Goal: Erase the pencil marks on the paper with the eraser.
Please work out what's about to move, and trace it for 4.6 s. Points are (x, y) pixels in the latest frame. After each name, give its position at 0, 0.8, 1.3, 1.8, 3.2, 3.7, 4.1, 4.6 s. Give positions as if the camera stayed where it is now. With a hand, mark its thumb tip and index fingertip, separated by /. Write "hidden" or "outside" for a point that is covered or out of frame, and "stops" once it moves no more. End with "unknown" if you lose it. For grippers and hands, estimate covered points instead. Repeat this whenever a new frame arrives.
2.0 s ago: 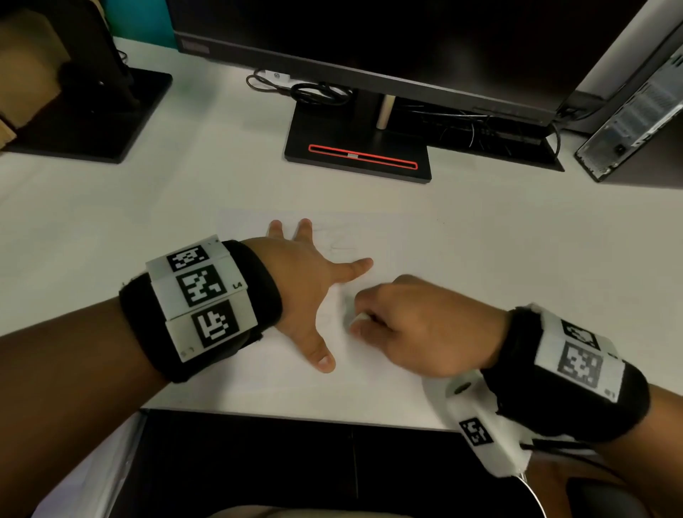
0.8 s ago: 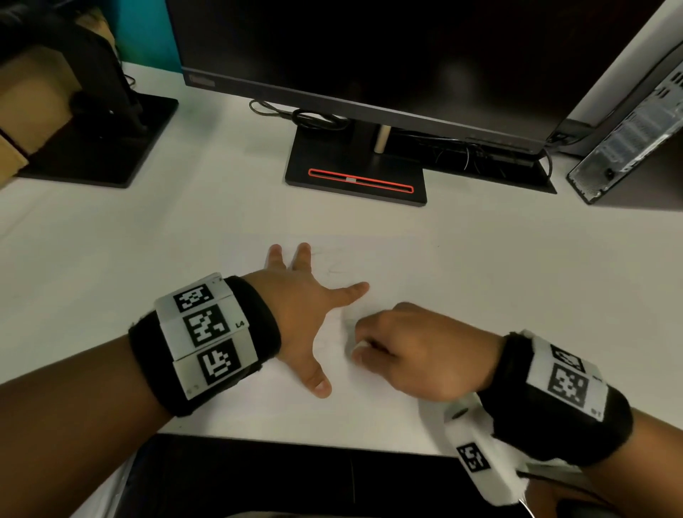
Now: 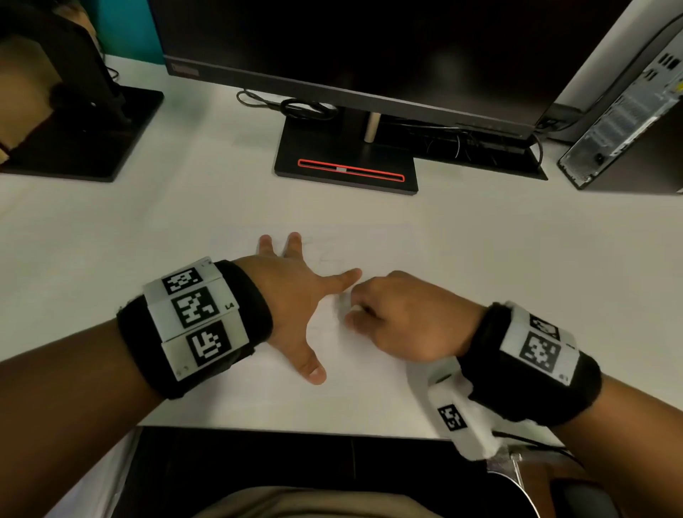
small white eraser: (353, 311) (363, 313) (349, 320) (367, 288) (342, 304) (363, 293) (363, 274) (357, 295)
left hand: (322, 379)/(355, 264) (325, 379)/(358, 263) (324, 377)/(358, 264) (325, 378)/(356, 262) (321, 379)/(326, 247) stops
right hand: (347, 311)/(373, 332) (359, 313)/(388, 329) (346, 320)/(376, 340) (361, 292)/(383, 311) (337, 307)/(363, 327) (355, 294)/(384, 309) (355, 276)/(383, 293) (351, 297)/(381, 310)

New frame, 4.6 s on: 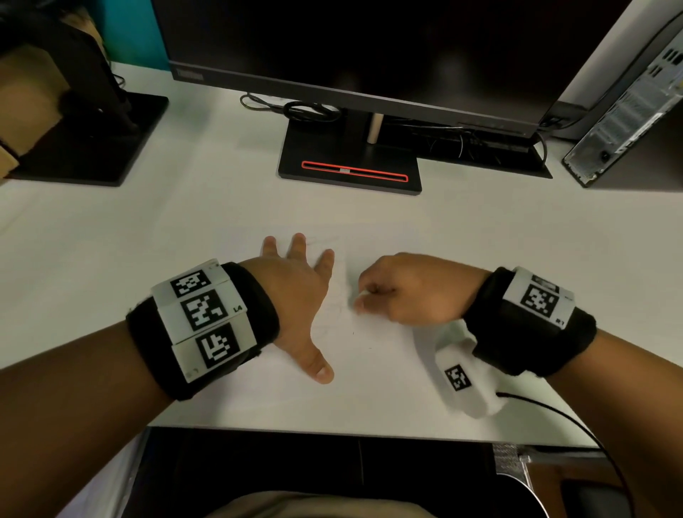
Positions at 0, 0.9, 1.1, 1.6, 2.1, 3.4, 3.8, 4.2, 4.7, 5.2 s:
small white eraser: (361, 296) (353, 290) (363, 263) (359, 268) (344, 273) (359, 256) (349, 342) (432, 255) (459, 233) (491, 223)
white paper sheet with pencil marks: (313, 317) (313, 317) (313, 317) (313, 317) (313, 317) (313, 317) (313, 317) (313, 317) (313, 317) (329, 323)
left hand: (326, 381)/(324, 250) (326, 380)/(326, 249) (326, 381)/(326, 250) (326, 381)/(326, 251) (325, 381)/(325, 250) (325, 382)/(317, 250) (278, 378)/(311, 247) (276, 381)/(314, 250) (292, 393)/(312, 248) (318, 365)/(304, 259)
right hand: (355, 298)/(385, 311) (351, 291)/(374, 306) (354, 269)/(376, 284) (351, 270)/(376, 282) (341, 277)/(363, 288) (350, 259)/(373, 273) (343, 339)/(349, 355) (428, 255)/(426, 262) (451, 234)/(450, 241) (485, 222)/(480, 228)

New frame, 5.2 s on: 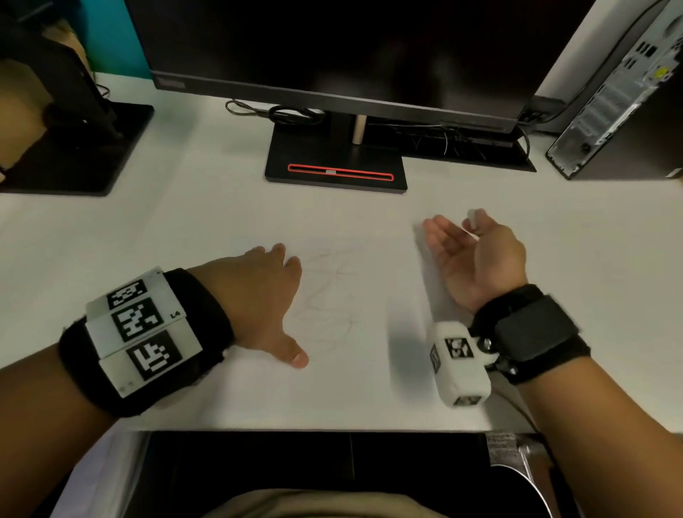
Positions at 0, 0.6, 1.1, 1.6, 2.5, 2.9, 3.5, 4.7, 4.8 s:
small white eraser: (473, 218) (409, 213) (366, 211) (359, 247) (385, 243) (353, 265) (347, 250) (340, 244) (339, 256)
white paper sheet with pencil marks: (318, 323) (333, 317) stops
left hand: (308, 364)/(292, 260) (309, 346)/(307, 266) stops
right hand: (468, 217)/(462, 224) (406, 215)/(398, 222) (367, 217)/(369, 226) (360, 246)/(377, 264) (384, 241)/(403, 264) (357, 256)/(380, 277) (347, 243)/(369, 264) (337, 242)/(367, 257) (339, 250)/(368, 265)

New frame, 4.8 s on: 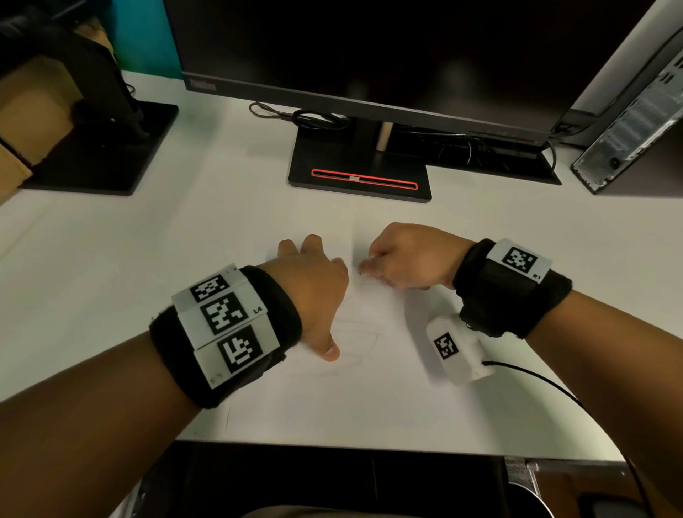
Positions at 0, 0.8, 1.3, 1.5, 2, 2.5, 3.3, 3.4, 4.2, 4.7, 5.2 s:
small white eraser: (364, 266) (361, 280) (361, 281) (376, 259) (382, 263) (384, 278) (376, 299) (386, 280) (390, 311) (385, 327) (372, 353)
right hand: (364, 259)/(394, 276) (359, 275)/(394, 292) (357, 277)/(391, 293) (368, 260)/(398, 279) (374, 265)/(405, 283) (377, 278)/(411, 294) (370, 298)/(401, 311) (377, 285)/(407, 301) (381, 314)/(414, 330) (376, 331)/(410, 345) (368, 353)/(398, 363)

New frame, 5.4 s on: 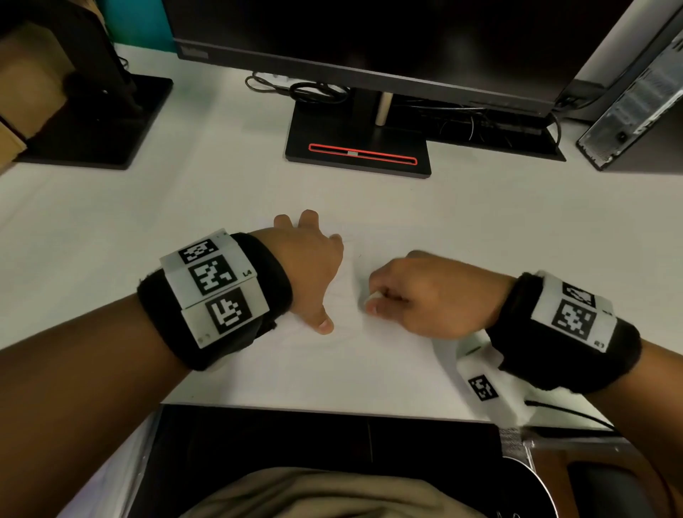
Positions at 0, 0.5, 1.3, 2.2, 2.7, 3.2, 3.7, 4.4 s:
small white eraser: (374, 297) (373, 297) (355, 308) (341, 312) (406, 252) (491, 229) (502, 225) (498, 188)
white paper sheet with pencil marks: (355, 301) (355, 301) (355, 301) (355, 301) (353, 307) (377, 305) (383, 310) (381, 311)
left hand: (326, 328)/(323, 252) (325, 329)/(326, 250) (311, 361)/(336, 246) (313, 360)/(336, 246) (322, 359)/(336, 243) (315, 368)/(344, 242) (321, 372)/(339, 236) (326, 369)/(319, 235)
right hand: (365, 303)/(394, 318) (363, 301)/(389, 315) (349, 310)/(376, 325) (338, 314)/(357, 332) (398, 255)/(424, 276) (486, 227)/(482, 237) (498, 220)/(495, 231) (494, 189)/(491, 203)

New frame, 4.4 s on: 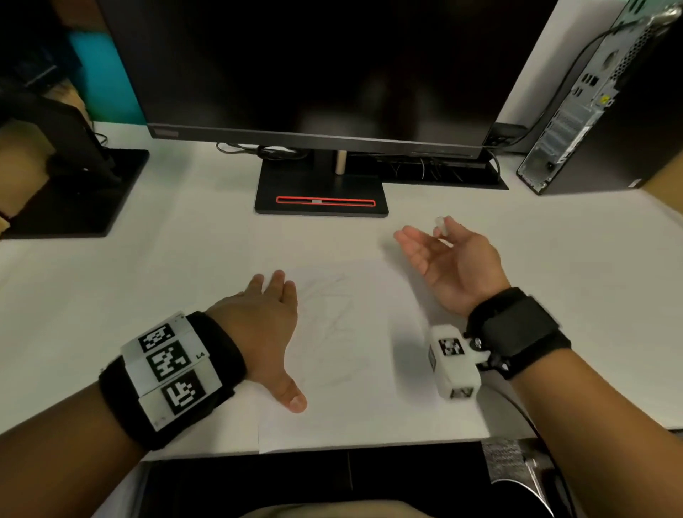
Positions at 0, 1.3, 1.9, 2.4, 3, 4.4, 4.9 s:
small white eraser: (441, 224) (429, 247) (465, 248) (463, 261) (380, 320) (378, 340) (361, 358)
left hand: (301, 408)/(289, 280) (300, 412)/(289, 281) (302, 412)/(290, 281) (299, 411)/(291, 280) (295, 416)/(324, 293) stops
right hand: (439, 224)/(436, 238) (431, 245)/(424, 260) (461, 245)/(458, 257) (459, 258)/(456, 270) (372, 323)/(397, 343) (368, 344)/(398, 358) (353, 359)/(381, 373)

